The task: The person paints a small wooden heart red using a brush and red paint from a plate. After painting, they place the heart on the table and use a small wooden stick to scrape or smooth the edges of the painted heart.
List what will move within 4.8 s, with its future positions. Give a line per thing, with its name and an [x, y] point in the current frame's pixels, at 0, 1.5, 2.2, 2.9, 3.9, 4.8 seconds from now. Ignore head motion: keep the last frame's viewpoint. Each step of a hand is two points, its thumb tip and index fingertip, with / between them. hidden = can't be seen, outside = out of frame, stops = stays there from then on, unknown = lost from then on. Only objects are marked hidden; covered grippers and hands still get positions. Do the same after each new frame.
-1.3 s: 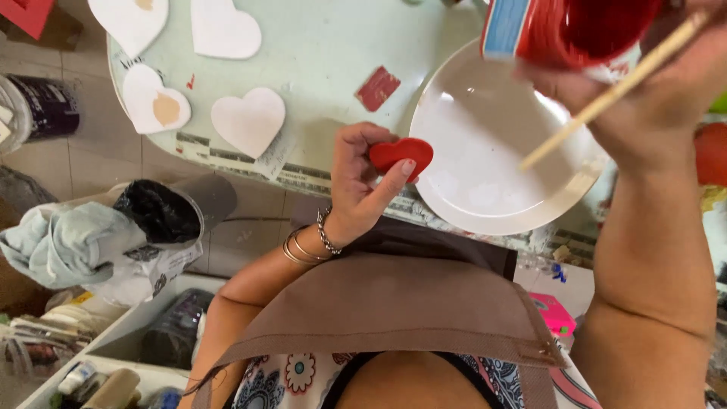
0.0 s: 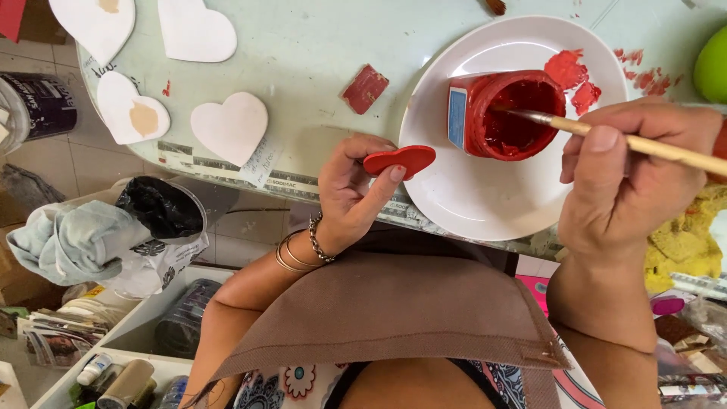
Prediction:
red wooden heart: [401, 161] [415, 186] [420, 194] [417, 193] [414, 188] [406, 170]
long wooden-handled paintbrush: [630, 141] [526, 315] [529, 319] [564, 324] [557, 319] [582, 308]
left hand: [395, 169]/[389, 153] [404, 198]/[397, 192] [407, 204]/[399, 201] [366, 202]/[403, 205] [410, 195]/[404, 191] [393, 187]/[397, 179]
right hand: [609, 120]/[599, 128] [501, 292]/[517, 282] [496, 286]/[503, 274] [525, 302]/[539, 294] [526, 290]/[548, 282] [538, 280]/[563, 263]

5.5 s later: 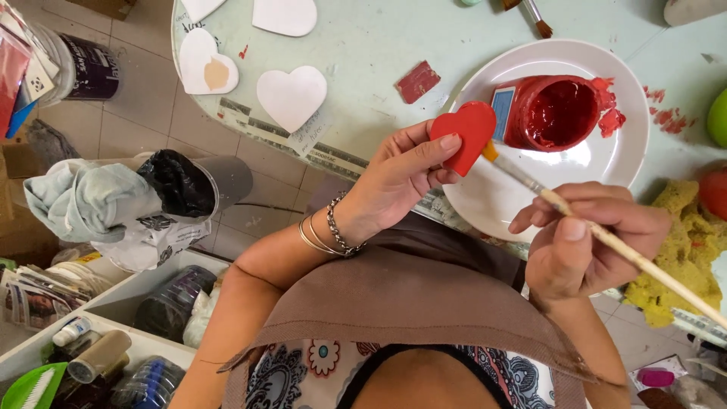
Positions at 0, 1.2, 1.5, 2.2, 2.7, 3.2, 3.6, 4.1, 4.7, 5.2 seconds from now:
red wooden heart: [465, 135] [456, 135] [470, 147] [468, 150] [467, 143] [451, 139] [455, 147] [457, 148] [453, 136] [453, 124]
long wooden-handled paintbrush: [608, 237] [592, 279] [581, 274] [597, 258] [655, 207] [649, 183] [617, 192] [620, 183] [588, 250] [538, 285]
left hand: [452, 145]/[465, 138] [455, 157]/[458, 141] [464, 167]/[471, 157] [464, 171]/[471, 151] [462, 164]/[464, 156] [447, 149]/[451, 135] [448, 149]/[462, 144] [451, 150]/[460, 147] [448, 140]/[458, 132] [447, 127]/[455, 125]
right hand: [569, 215]/[580, 206] [575, 255]/[596, 248] [535, 232]/[541, 220] [559, 209]/[545, 211] [652, 195]/[638, 197] [639, 169]/[628, 171] [617, 181]/[601, 181] [622, 174]/[616, 175] [566, 228]/[570, 227] [503, 251]/[521, 250]

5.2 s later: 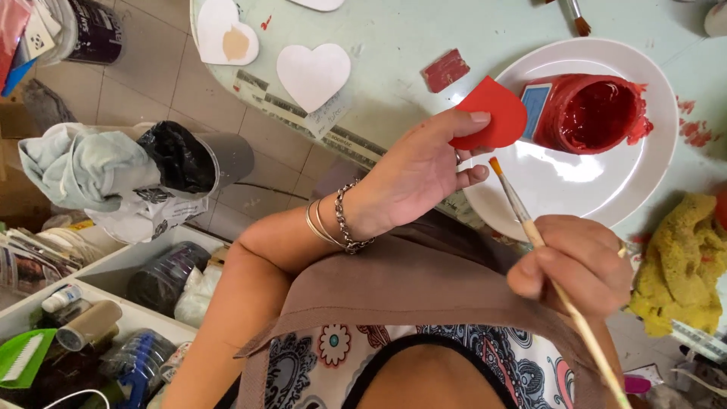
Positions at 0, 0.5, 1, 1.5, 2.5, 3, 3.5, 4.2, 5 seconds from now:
red wooden heart: [491, 116] [497, 120] [498, 124] [506, 144] [498, 145] [498, 137] [499, 140] [508, 146] [513, 148]
long wooden-handled paintbrush: [561, 289] [557, 293] [642, 268] [663, 233] [614, 303] [672, 163] [630, 263] [589, 293] [599, 291]
left hand: [485, 119]/[492, 118] [490, 123]/[496, 123] [491, 129]/[502, 125] [498, 147]/[503, 146] [495, 155]/[494, 143] [490, 155]/[501, 134] [491, 160]/[511, 118] [490, 157]/[498, 142] [492, 149]/[504, 141]
right hand: [527, 251]/[546, 252] [526, 254]/[544, 257] [599, 224]/[612, 232] [664, 219]/[668, 215] [598, 268]/[622, 271] [637, 126]/[640, 132] [590, 230]/[580, 223] [546, 253]/[555, 232] [557, 241]/[564, 228]

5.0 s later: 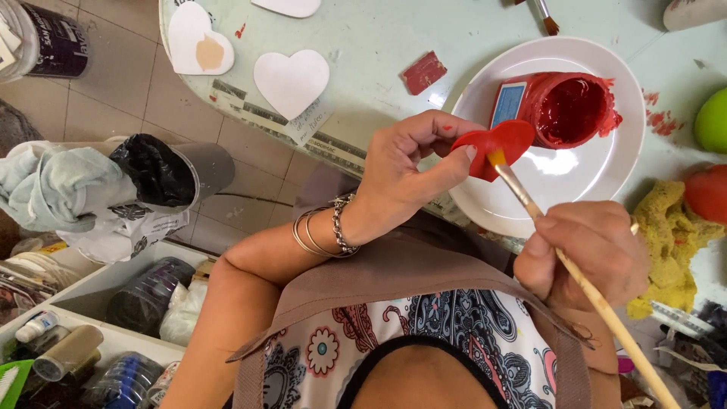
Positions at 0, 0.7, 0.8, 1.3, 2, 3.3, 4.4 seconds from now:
red wooden heart: [494, 147] [495, 148] [496, 146] [495, 144] [496, 138] [490, 136] [492, 131]
long wooden-handled paintbrush: [583, 281] [603, 270] [602, 272] [617, 269] [610, 280] [617, 274] [583, 287]
left hand: [474, 149]/[485, 141] [476, 149]/[485, 138] [474, 149]/[483, 137] [474, 147]/[483, 136] [472, 140]/[479, 131] [468, 139]/[475, 129] [467, 135]/[473, 125]
right hand: [541, 235]/[546, 221] [565, 227]/[572, 211] [561, 227]/[567, 213] [569, 221]/[571, 211] [569, 237]/[568, 232] [575, 234]/[575, 229] [545, 241]/[543, 229]

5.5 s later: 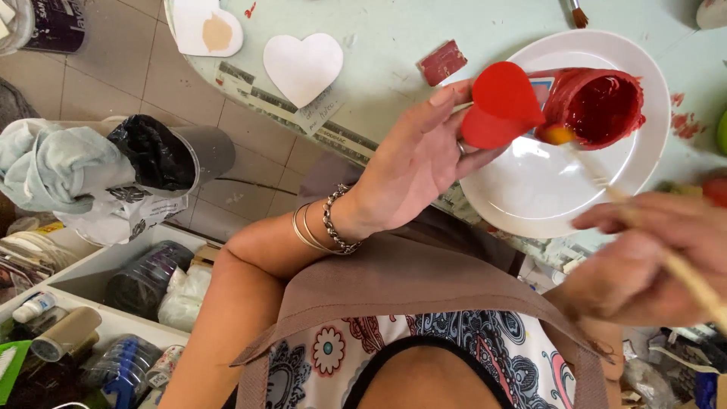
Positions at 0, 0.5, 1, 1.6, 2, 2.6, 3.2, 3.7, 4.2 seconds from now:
red wooden heart: [502, 106] [514, 108] [519, 109] [516, 110] [517, 111] [520, 113] [523, 116] [523, 118] [518, 121]
long wooden-handled paintbrush: [647, 233] [622, 268] [611, 258] [610, 272] [618, 250] [661, 214] [629, 234] [637, 229] [644, 229]
left hand: [447, 97]/[506, 82] [426, 85]/[533, 85] [432, 88]/[537, 87] [429, 83]/[538, 89] [426, 86]/[534, 90] [430, 89]/[533, 88] [437, 91]/[540, 97] [441, 94]/[541, 96] [438, 95]/[535, 96]
right hand: [620, 225]/[600, 209] [571, 225]/[560, 214] [560, 210]/[550, 202] [556, 223]/[545, 209] [576, 213]/[565, 207] [638, 206]/[625, 211] [590, 213]/[568, 214] [602, 207]/[576, 202] [614, 210]/[591, 209]

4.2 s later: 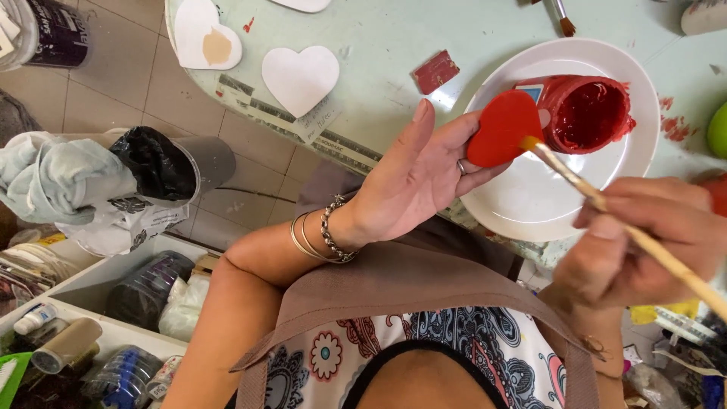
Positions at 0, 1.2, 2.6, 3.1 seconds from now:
long wooden-handled paintbrush: [630, 231] [613, 238] stops
left hand: [426, 105]/[521, 104] [426, 106]/[524, 107] [426, 113]/[525, 114] [433, 118]/[528, 122]
right hand: [601, 213]/[580, 212] [582, 216]/[566, 209] [590, 223]/[574, 217] [586, 224]/[574, 216]

